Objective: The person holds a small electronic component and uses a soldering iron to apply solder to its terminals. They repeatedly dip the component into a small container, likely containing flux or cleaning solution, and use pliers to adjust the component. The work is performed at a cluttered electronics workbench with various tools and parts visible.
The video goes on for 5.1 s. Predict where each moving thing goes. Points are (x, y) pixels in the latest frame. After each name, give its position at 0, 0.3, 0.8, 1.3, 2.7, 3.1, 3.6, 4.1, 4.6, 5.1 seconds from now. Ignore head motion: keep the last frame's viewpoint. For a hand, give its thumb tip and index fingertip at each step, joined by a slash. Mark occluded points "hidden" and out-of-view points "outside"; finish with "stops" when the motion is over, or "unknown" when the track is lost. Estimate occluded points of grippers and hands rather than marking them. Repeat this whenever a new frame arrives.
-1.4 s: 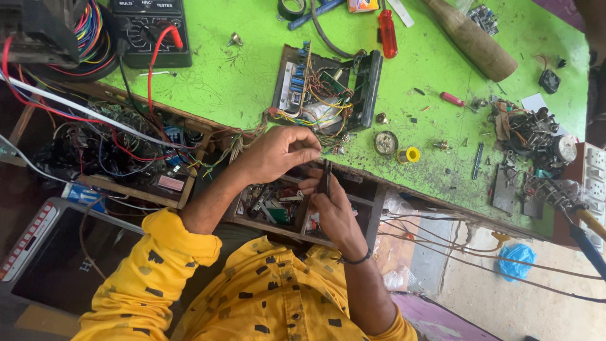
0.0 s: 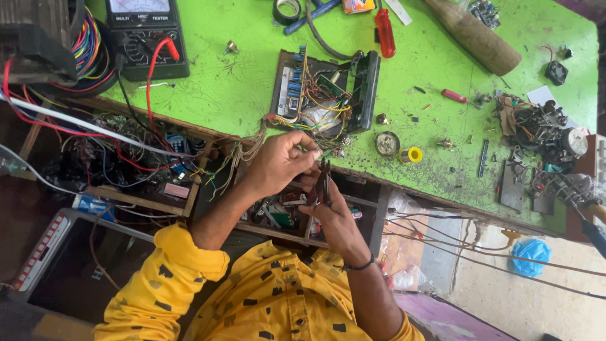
red and black handled cutting pliers: (326, 183) (320, 182) (318, 182) (317, 184) (399, 177) (448, 147) stops
small round flux tin: (387, 144) (387, 144) (387, 144) (387, 144) (387, 144) (387, 144) (387, 144) (345, 157) (352, 162) (328, 159)
left hand: (319, 154)/(316, 153) (318, 162)/(315, 158) (313, 165)/(311, 164) (310, 168)/(310, 165) (305, 160)/(308, 152) (312, 151)/(311, 147) (311, 149)/(312, 148) (310, 154)/(309, 154) stops
right hand: (312, 206)/(310, 174) (304, 203)/(305, 170) (305, 207)/(306, 169) (307, 211)/(300, 184) (381, 196)/(394, 162) (435, 147)/(462, 132) (371, 148)/(399, 140) (335, 170)/(360, 142) (341, 177)/(368, 147) (321, 177)/(342, 143)

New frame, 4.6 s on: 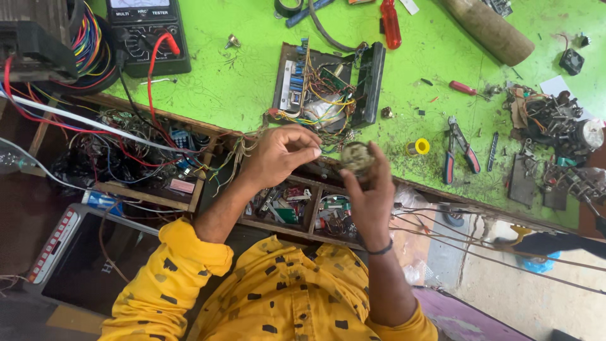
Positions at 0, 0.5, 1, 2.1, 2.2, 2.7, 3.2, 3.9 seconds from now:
small round flux tin: (356, 157) (331, 154) (330, 155) (331, 157) (330, 158) (333, 157) (329, 160) (383, 143)
left hand: (318, 152)/(316, 152) (317, 150)/(316, 149) (314, 150)/(314, 148) (314, 149)/(311, 150) (314, 148)/(311, 150) (315, 148)/(310, 149) (316, 148)/(310, 148) (313, 142)/(308, 142)
right hand: (345, 172)/(372, 141) (324, 172)/(345, 137) (323, 175)/(343, 139) (321, 178)/(344, 142) (320, 178)/(343, 143) (321, 176)/(349, 142) (316, 178)/(346, 147) (341, 155)/(343, 142)

